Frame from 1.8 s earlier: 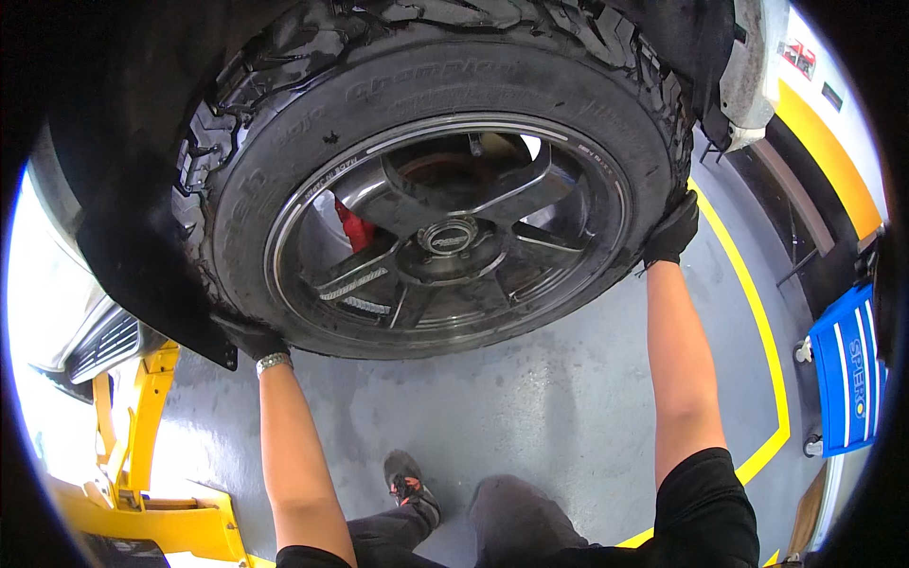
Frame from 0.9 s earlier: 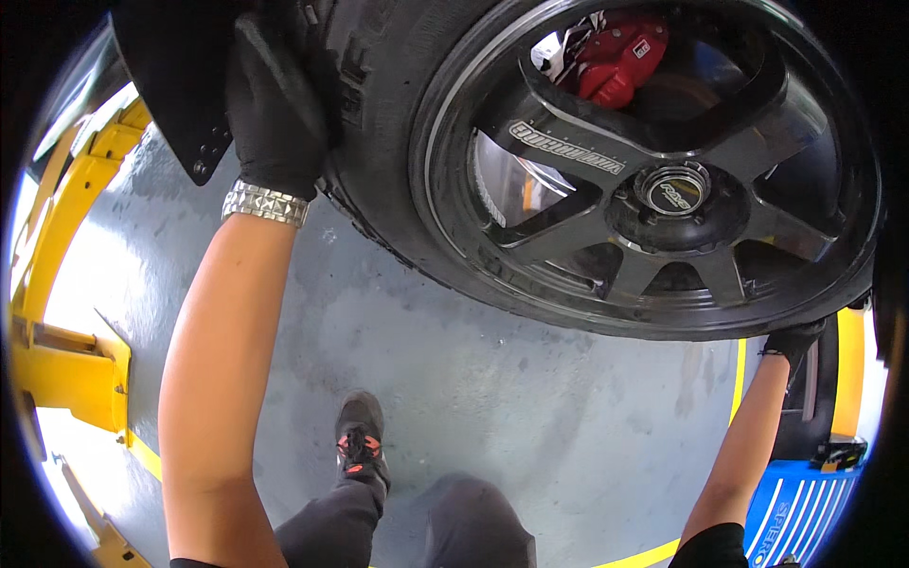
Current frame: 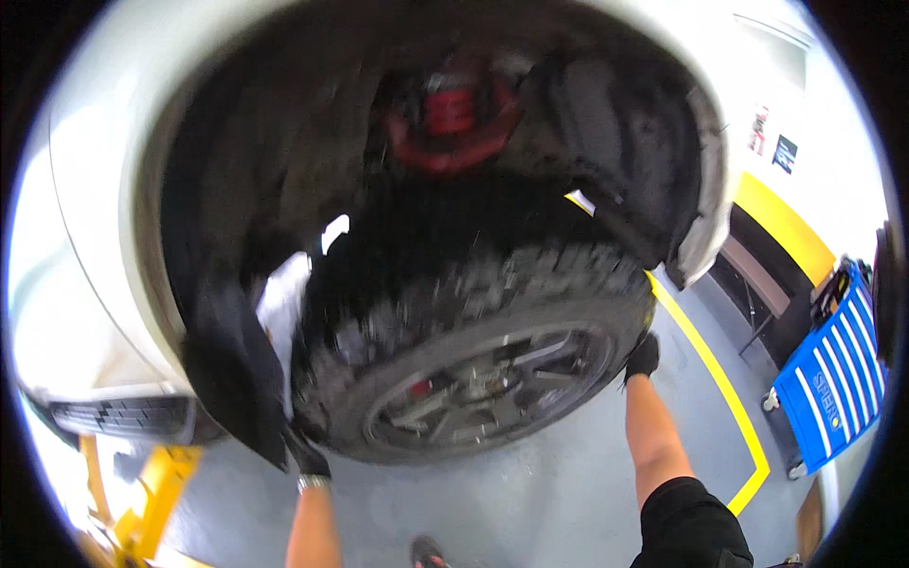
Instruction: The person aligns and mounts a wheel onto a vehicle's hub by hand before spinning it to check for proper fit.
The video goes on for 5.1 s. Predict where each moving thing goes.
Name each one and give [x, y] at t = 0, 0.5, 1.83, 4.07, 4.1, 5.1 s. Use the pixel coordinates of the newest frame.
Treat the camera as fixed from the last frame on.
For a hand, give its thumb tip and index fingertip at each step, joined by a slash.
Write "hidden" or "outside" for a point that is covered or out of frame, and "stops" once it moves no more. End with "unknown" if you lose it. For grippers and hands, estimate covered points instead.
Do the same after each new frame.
off-road tire on dark six-spoke rim: [476, 362] [513, 347] hidden hidden hidden hidden
left hand: [283, 424]/[277, 411] [464, 407]/[446, 420] [739, 224]/[736, 229] [554, 63]/[550, 62] [549, 55]/[544, 54] [481, 19]/[476, 15]
right hand: [636, 330]/[639, 334] [707, 564]/outside [817, 316]/[808, 334] [622, 123]/[622, 128] [620, 123]/[621, 128] [531, 117]/[532, 120]

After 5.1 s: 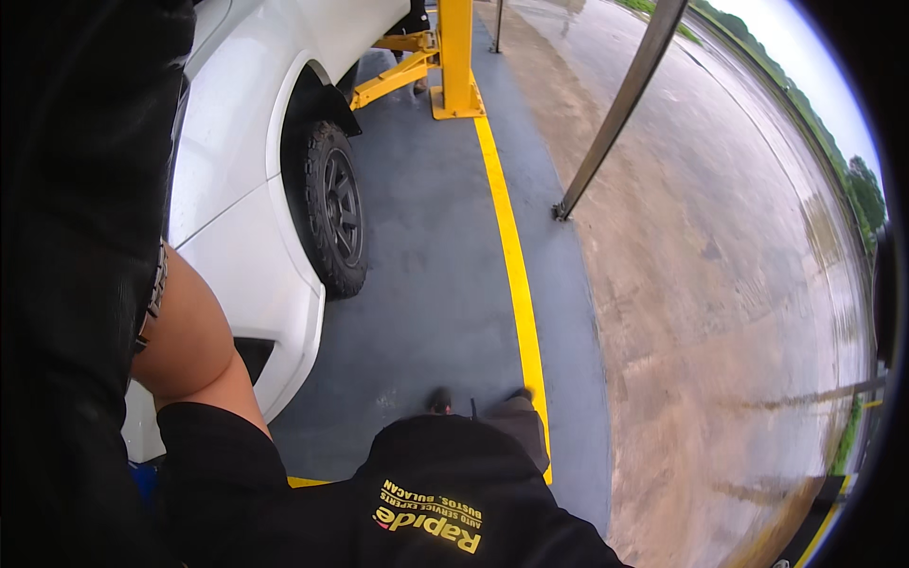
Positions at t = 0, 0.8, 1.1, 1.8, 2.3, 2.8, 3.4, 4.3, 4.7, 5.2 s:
off-road tire on dark six-spoke rim: [332, 209] [332, 209] [332, 209] [326, 206] [327, 215] [322, 223] stops
left hand: [183, 161]/[198, 36] [451, 255]/[434, 255] [433, 265]/[421, 272] [303, 250]/[293, 256] [320, 279]/[312, 288] [329, 300]/[319, 318] [329, 296]/[319, 313] [327, 301]/[320, 320] [327, 308]/[317, 319] [327, 310]/[317, 319]
right hand: [548, 487]/[544, 487] [621, 223]/[618, 228] [564, 203]/[570, 210] [332, 127]/[326, 123] [333, 134]/[329, 126] [339, 136]/[334, 132] stops

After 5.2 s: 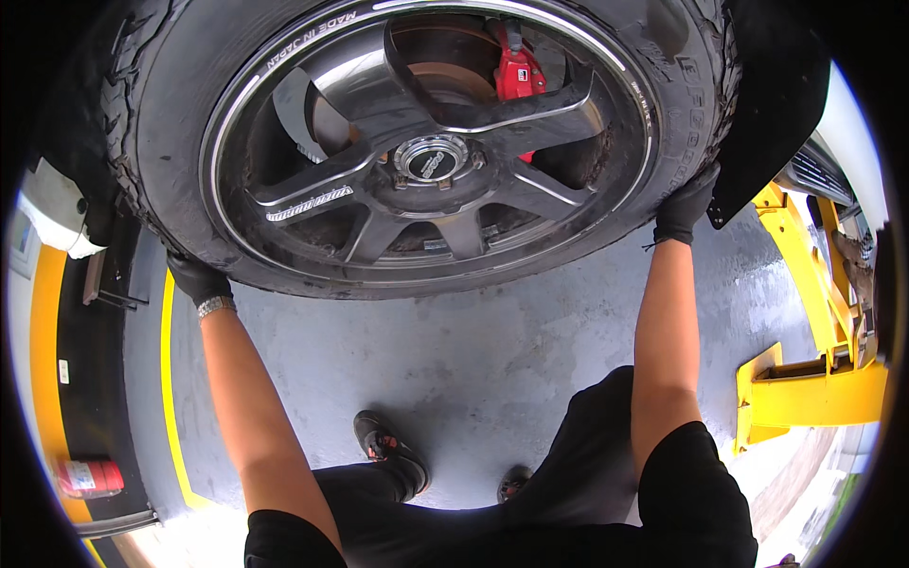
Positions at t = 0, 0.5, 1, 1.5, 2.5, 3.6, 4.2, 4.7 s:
left hand: [176, 239]/[182, 220] [174, 240]/[184, 225] [180, 237]/[180, 228] [178, 237]/[159, 234] [151, 245]/[157, 224] [180, 243]/[167, 233] [186, 239]/[162, 239] [199, 233]/[162, 242]
right hand: [700, 166]/[717, 156] [701, 167]/[710, 154] [709, 166]/[709, 153] [710, 161]/[718, 148] [716, 160]/[722, 150] [720, 162]/[715, 145] [703, 163]/[706, 156] [704, 167]/[710, 158]

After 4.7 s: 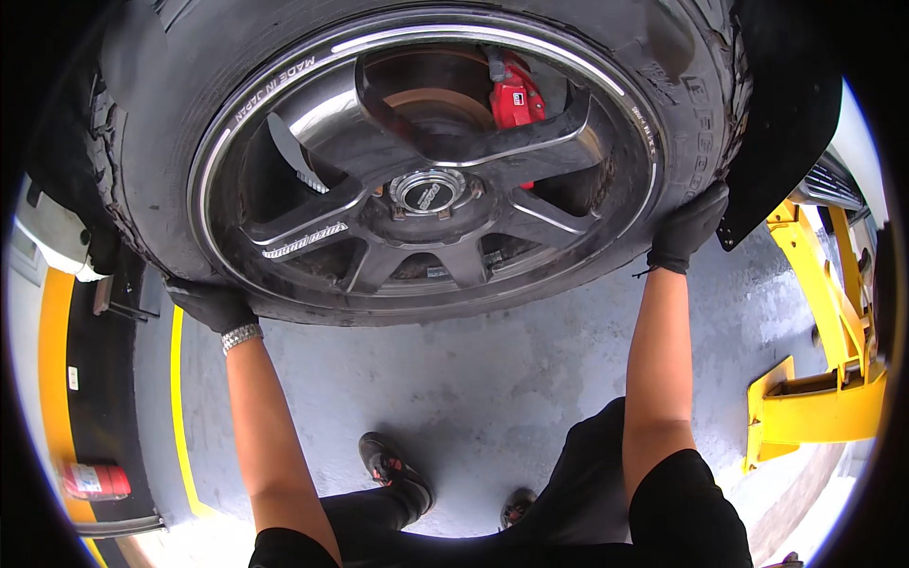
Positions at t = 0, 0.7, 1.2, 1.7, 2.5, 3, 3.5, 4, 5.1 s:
left hand: [201, 263]/[165, 271] [147, 261]/[160, 236] [182, 251]/[154, 240] [166, 254]/[152, 244] [171, 253]/[152, 243] [179, 253]/[148, 247] [175, 256]/[148, 248] [169, 254]/[151, 248] [151, 258]/[150, 241]
right hand: [713, 189]/[720, 177] [716, 173]/[722, 155] [699, 166]/[713, 151] [699, 166]/[714, 152] [692, 167]/[714, 151] [701, 168]/[718, 154] [705, 169]/[718, 155] [708, 170]/[720, 155] [713, 167]/[726, 152]

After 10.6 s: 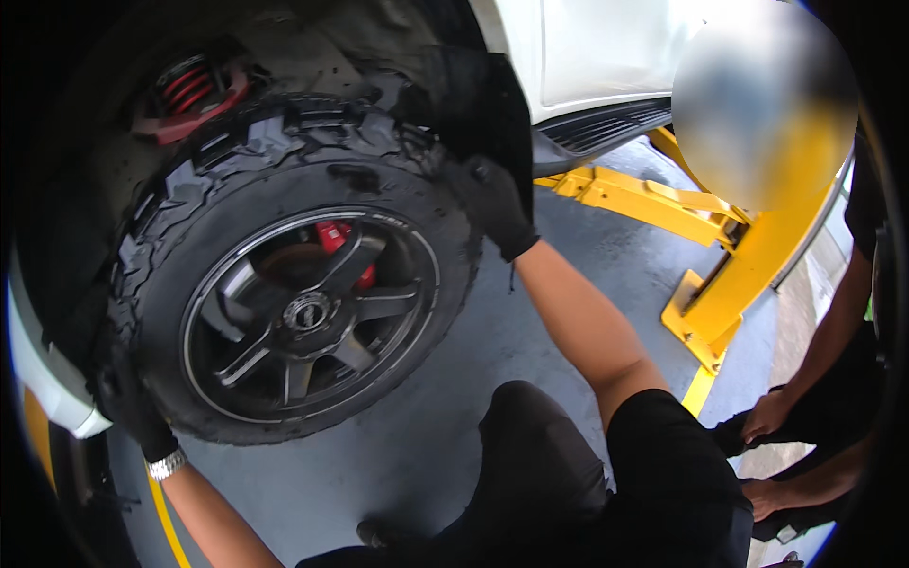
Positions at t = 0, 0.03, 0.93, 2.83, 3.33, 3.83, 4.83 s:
left hand: [120, 364]/[108, 352] [120, 359]/[109, 346] [188, 340]/[202, 337] unknown
right hand: [452, 172]/[458, 173] [451, 173]/[457, 172] [472, 200]/[474, 217] [451, 146]/[449, 155] [451, 148]/[449, 151] [455, 147]/[448, 153] [457, 156]/[455, 141]

